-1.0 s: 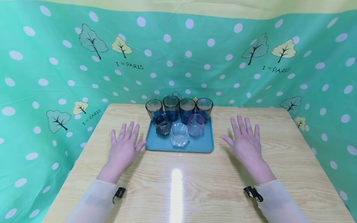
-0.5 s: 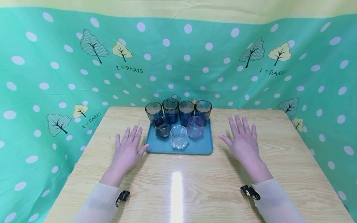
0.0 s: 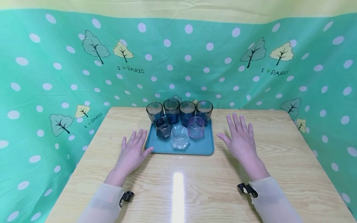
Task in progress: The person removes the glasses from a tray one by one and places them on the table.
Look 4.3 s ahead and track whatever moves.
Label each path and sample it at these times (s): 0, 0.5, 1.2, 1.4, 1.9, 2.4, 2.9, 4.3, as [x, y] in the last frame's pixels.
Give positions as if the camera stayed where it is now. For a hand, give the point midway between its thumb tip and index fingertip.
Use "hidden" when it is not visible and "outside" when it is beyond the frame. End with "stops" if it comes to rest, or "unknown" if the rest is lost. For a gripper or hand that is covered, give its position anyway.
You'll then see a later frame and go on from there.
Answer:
left hand: [146, 140] [148, 142] [149, 145] [149, 145] [149, 149] [150, 149] unknown
right hand: [223, 125] [219, 121] [215, 113] [214, 112] [211, 109] [207, 109] stops

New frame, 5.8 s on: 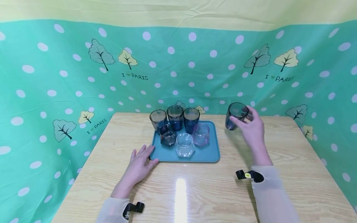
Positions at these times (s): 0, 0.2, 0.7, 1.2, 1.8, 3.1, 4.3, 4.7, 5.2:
tall smoky gray glass: [236, 115] [242, 116] [255, 117] [267, 119] hidden [286, 126] stops
right hand: [239, 110] [245, 111] [259, 111] [272, 113] unknown

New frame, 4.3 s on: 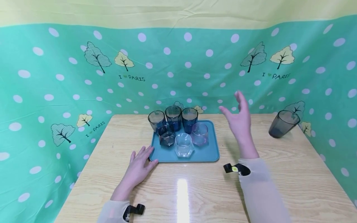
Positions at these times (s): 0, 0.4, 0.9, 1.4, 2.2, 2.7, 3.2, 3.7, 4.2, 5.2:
tall smoky gray glass: [189, 120] [189, 120] [189, 120] [190, 119] [189, 119] [189, 119] [189, 118] [194, 109] [210, 106] [245, 117]
right hand: [229, 97] [201, 103] [190, 110] [188, 114] [188, 114] [188, 114] [187, 113] [192, 106] [209, 103] [247, 111]

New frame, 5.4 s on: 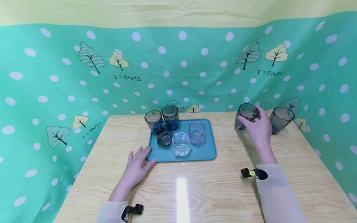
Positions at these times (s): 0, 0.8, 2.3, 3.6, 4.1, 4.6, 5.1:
tall smoky gray glass: [245, 115] [257, 119] stops
right hand: [248, 110] [260, 112] [263, 113] [236, 102] [197, 103] [178, 106] [170, 108]

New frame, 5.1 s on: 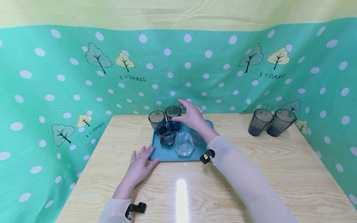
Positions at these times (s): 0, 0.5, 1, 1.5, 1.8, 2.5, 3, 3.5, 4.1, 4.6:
tall smoky gray glass: [173, 117] [173, 117] [173, 118] [174, 118] [174, 118] [174, 117] [182, 108] [200, 101] [221, 107] [231, 117]
right hand: [173, 108] [171, 109] [172, 111] [171, 111] [172, 111] [173, 111] [181, 103] [200, 97] [222, 102] [233, 111]

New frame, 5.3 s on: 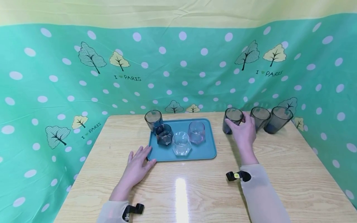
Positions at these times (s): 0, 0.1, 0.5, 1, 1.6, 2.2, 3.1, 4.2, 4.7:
tall smoky gray glass: [232, 120] [232, 120] [235, 119] [237, 119] stops
right hand: [234, 115] [235, 114] [238, 115] [240, 114] [243, 115] [243, 111] [171, 103] [146, 112] [147, 115]

